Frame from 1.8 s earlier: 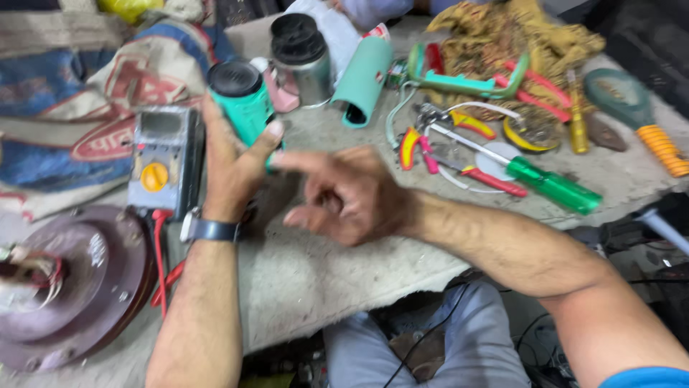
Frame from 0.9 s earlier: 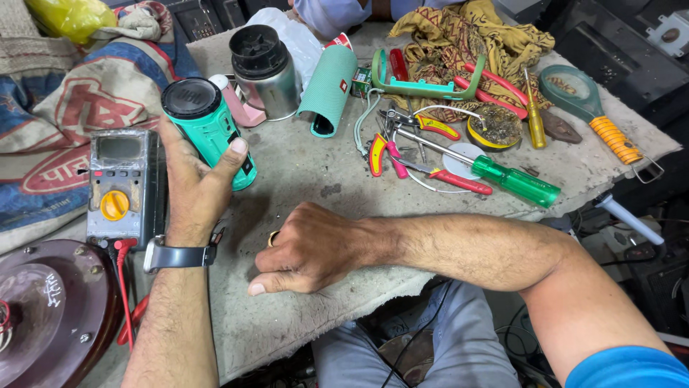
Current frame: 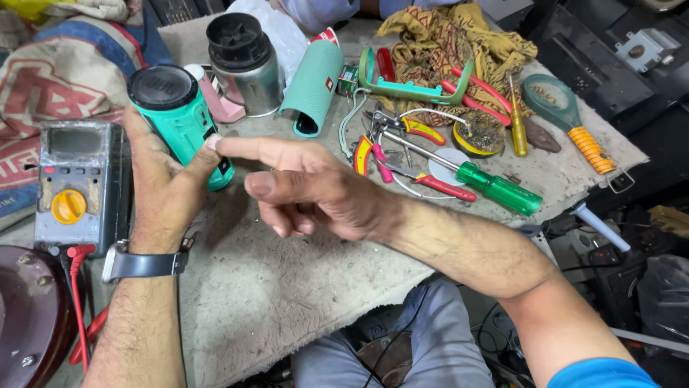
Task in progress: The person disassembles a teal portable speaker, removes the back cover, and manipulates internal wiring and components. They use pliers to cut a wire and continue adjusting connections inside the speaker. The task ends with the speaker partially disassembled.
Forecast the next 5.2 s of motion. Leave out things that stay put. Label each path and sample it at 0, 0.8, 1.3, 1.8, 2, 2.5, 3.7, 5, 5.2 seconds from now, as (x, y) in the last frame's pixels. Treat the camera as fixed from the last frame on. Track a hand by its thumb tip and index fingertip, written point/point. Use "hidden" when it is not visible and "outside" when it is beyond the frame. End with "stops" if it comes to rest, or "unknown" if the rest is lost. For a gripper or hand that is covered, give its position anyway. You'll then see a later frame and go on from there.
right hand: (258, 172)/(210, 146) (227, 314)/(265, 286) (231, 312)/(266, 288) (230, 314)/(262, 287) stops

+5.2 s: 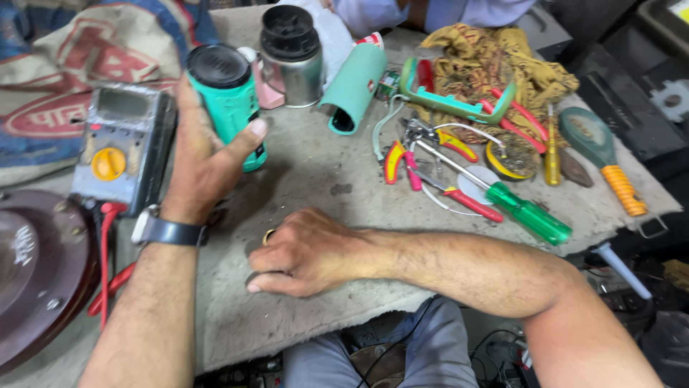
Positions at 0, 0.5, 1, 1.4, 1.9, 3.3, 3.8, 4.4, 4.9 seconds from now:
teal portable speaker body: (229, 105) (226, 109) (223, 107) (230, 106) (223, 111) (225, 126) (226, 129) (255, 144) (262, 197)
teal speaker back cover with button panel: (255, 119) (247, 119) (249, 118) (255, 119) (249, 125) (249, 133) (247, 140) (275, 155) (272, 205)
left hand: (265, 126)/(211, 65) (265, 121)/(190, 52) (263, 124)/(195, 54) (264, 126)/(205, 53) (262, 127)/(198, 55) (269, 127)/(199, 59) (265, 128)/(208, 63) (284, 149)/(249, 79) (286, 197)/(281, 157)
right hand: (254, 291)/(285, 269) (259, 223)/(254, 190) (261, 304)/(284, 280) (318, 265)/(319, 247) outside outside (370, 179)/(369, 181) (329, 159)/(337, 163) (320, 192)/(316, 110)

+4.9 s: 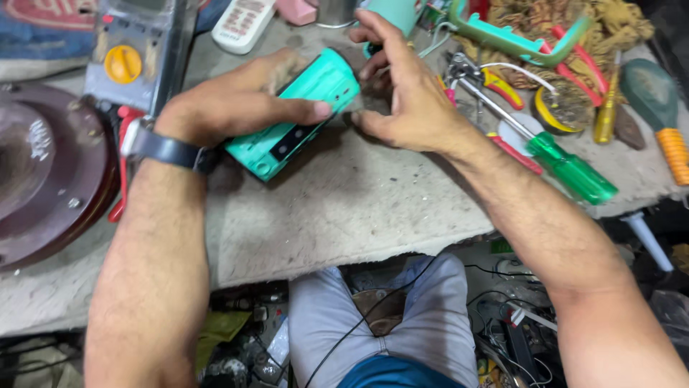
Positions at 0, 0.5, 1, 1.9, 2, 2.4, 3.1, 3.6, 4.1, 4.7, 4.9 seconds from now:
teal portable speaker body: (293, 114) (293, 132) (302, 120) (323, 96) (330, 96) (332, 99) (323, 104) stops
teal speaker back cover with button panel: (303, 125) (298, 138) (305, 121) (322, 102) (331, 102) (331, 105) (324, 106) stops
left hand: (321, 114)/(315, 73) (325, 138)/(323, 97) (313, 153)/(296, 71) (310, 139)/(308, 88) (320, 137)/(320, 89) (318, 139)/(320, 90) (311, 145)/(307, 95) (317, 141)/(308, 97) (289, 149)/(300, 99) (290, 144)/(298, 107) (291, 142)/(295, 112)
right hand: (354, 118)/(364, 13) (345, 146)/(324, 75) (338, 141)/(323, 68) (351, 127)/(340, 51) (364, 128)/(350, 51) (364, 130)/(350, 57) (362, 133)/(349, 66) (361, 134)/(348, 66) (359, 132)/(346, 60) (357, 117)/(350, 68) (360, 114)/(354, 67)

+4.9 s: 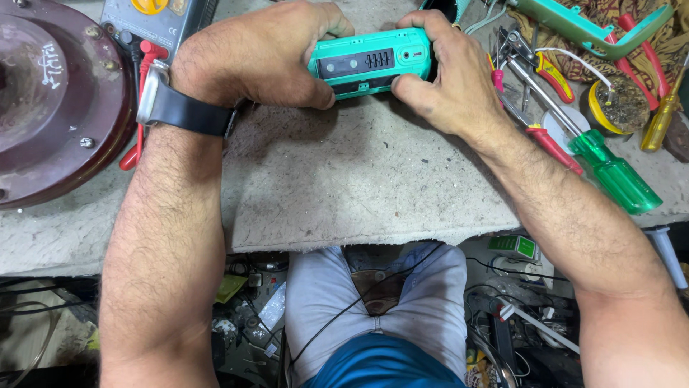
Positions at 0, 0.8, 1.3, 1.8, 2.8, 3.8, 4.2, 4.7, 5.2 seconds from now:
left hand: (330, 104)/(339, 71) (328, 102)/(335, 75) (331, 103)/(339, 72) (329, 98)/(336, 60) (332, 83)/(336, 46) (331, 81)/(337, 40) (331, 80)/(337, 42) (326, 91)/(339, 44) (330, 89)/(338, 45)
right hand: (405, 83)/(407, 28) (402, 80)/(406, 25) (399, 95)/(406, 20) (394, 100)/(405, 17) stops

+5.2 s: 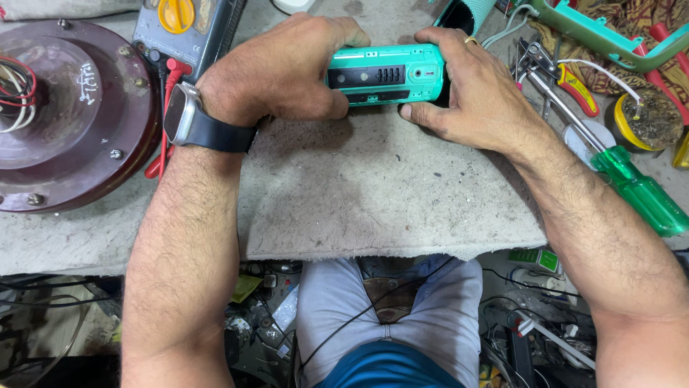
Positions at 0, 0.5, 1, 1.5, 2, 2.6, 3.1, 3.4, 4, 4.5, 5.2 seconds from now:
teal portable speaker body: (379, 75) (379, 76) (377, 78) (377, 100) (378, 101) (381, 96) (373, 95) (374, 95) (403, 83) (400, 80) (380, 91)
teal speaker back cover with button panel: (380, 77) (379, 77) (379, 76) (380, 101) (381, 98) (384, 97) (378, 102) (378, 101) (401, 92) (399, 84) (398, 87)
left hand: (342, 105)/(352, 62) (339, 116)/(351, 46) (337, 132)/(339, 33) (345, 142)/(338, 53) (355, 124)/(351, 63) (353, 128)/(355, 82) (342, 106)/(345, 78) (338, 110)/(352, 79) (370, 125)/(384, 59) (378, 125)/(380, 57) (363, 126)/(351, 39)
right hand: (406, 115)/(423, 35) (408, 117)/(424, 35) (415, 124)/(422, 34) (412, 121)/(421, 76) (421, 99)/(427, 65) (413, 123)/(427, 63) (394, 129)/(408, 64) (400, 117)/(415, 61) outside unknown

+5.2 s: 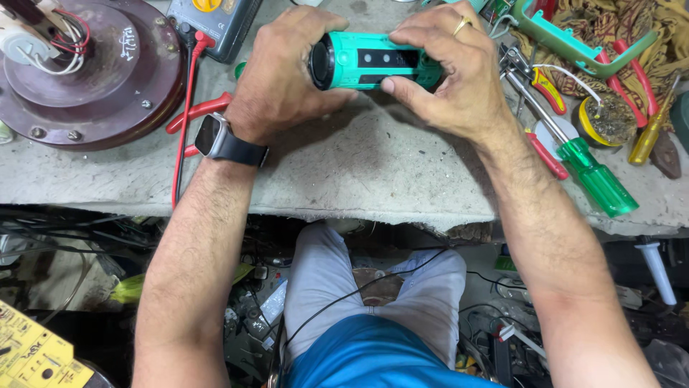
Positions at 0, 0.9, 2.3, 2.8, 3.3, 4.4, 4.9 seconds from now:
teal portable speaker body: (374, 61) (363, 67) (353, 76) (365, 77) (375, 74) stops
teal speaker back cover with button panel: (388, 59) (386, 64) (377, 86) (378, 79) (378, 85) (389, 110) (393, 118)
left hand: (358, 91)/(352, 14) (360, 107)/(346, 20) (345, 112)/(339, 19) (342, 110)/(342, 45) (346, 118)/(345, 47) (329, 113)/(345, 57) (323, 100)/(338, 48)
right hand: (391, 85)/(400, 44) (369, 78)/(399, 39) (365, 104)/(370, 78) (383, 104)/(370, 33) (398, 102)/(400, 46) (437, 119)/(442, 102) (441, 133)/(442, 127)

